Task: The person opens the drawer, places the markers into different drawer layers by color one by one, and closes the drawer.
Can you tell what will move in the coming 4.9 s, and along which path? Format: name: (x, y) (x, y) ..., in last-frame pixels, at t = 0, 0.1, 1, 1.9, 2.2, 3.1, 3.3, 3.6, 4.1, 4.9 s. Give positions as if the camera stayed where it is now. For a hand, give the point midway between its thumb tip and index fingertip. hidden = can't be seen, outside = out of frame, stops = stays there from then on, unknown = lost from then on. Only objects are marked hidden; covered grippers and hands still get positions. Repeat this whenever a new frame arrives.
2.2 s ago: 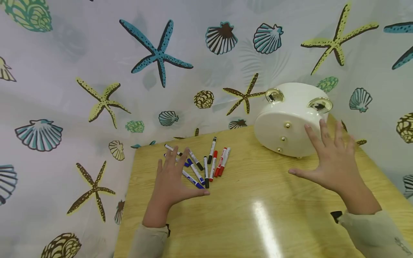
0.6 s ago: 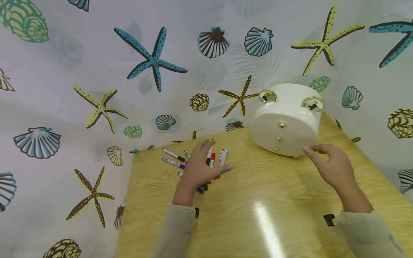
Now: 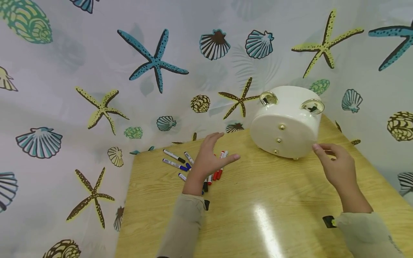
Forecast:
left hand: (232, 143) (233, 142) (243, 131) (252, 108) (255, 106) (269, 97) (272, 100) (273, 102) (273, 105) (270, 109)
right hand: (312, 145) (312, 144) (323, 122) (320, 104) (315, 102) (306, 99) (301, 100) (297, 103) (291, 110) (290, 110)

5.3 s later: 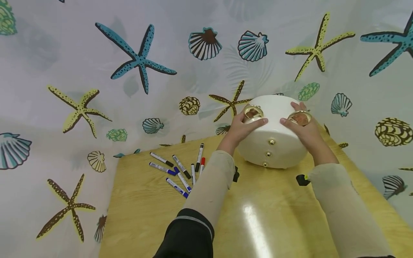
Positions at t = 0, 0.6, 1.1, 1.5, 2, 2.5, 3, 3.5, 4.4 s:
white cosmetic organizer with gold handles: (273, 130) (270, 136) (266, 141) (264, 144) (262, 149) stops
white top drawer with gold knob: (272, 141) (268, 149) (264, 155) (262, 160) (261, 165) (261, 166) (261, 166) (262, 166) (262, 163)
left hand: (261, 116) (255, 119) (249, 123) (243, 126) (241, 131) (243, 132) (234, 131) (238, 156) (264, 165)

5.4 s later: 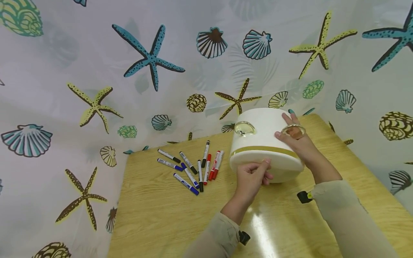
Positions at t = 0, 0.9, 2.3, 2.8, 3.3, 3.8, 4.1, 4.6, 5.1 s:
left hand: (269, 163) (270, 170) (249, 182) (228, 170) (220, 164) (220, 162) (219, 163) (218, 166) (219, 168)

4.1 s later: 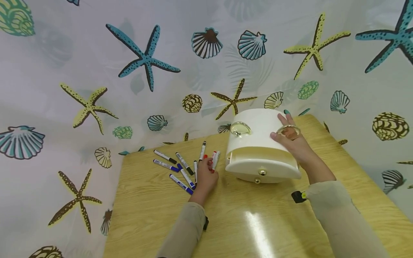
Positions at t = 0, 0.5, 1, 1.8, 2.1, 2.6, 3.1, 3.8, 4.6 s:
white marker with red cap: (216, 162) (214, 163) (215, 163) (213, 154) (211, 149) (213, 138) (224, 136) (240, 141) hidden
left hand: (215, 164) (215, 167) (215, 168) (213, 159) (212, 153) (215, 144) (224, 143) (236, 148) (240, 152)

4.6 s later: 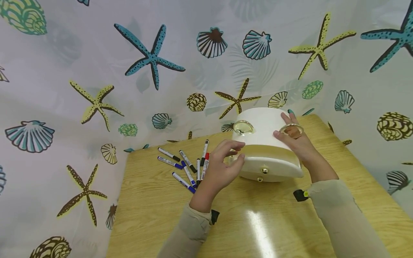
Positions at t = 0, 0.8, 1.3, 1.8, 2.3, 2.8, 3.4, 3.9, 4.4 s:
left hand: (243, 150) (231, 153) (221, 156) (215, 160) (214, 163) (213, 164) (213, 167) (213, 169) (212, 171)

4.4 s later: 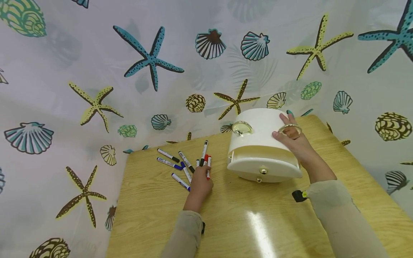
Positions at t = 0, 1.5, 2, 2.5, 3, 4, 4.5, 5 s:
white marker with red cap: (208, 168) (214, 170) (215, 169) (212, 161) (206, 153) (208, 143) (211, 141) (215, 139)
left hand: (211, 172) (215, 175) (214, 173) (212, 167) (208, 159) (211, 151) (214, 149) (217, 148)

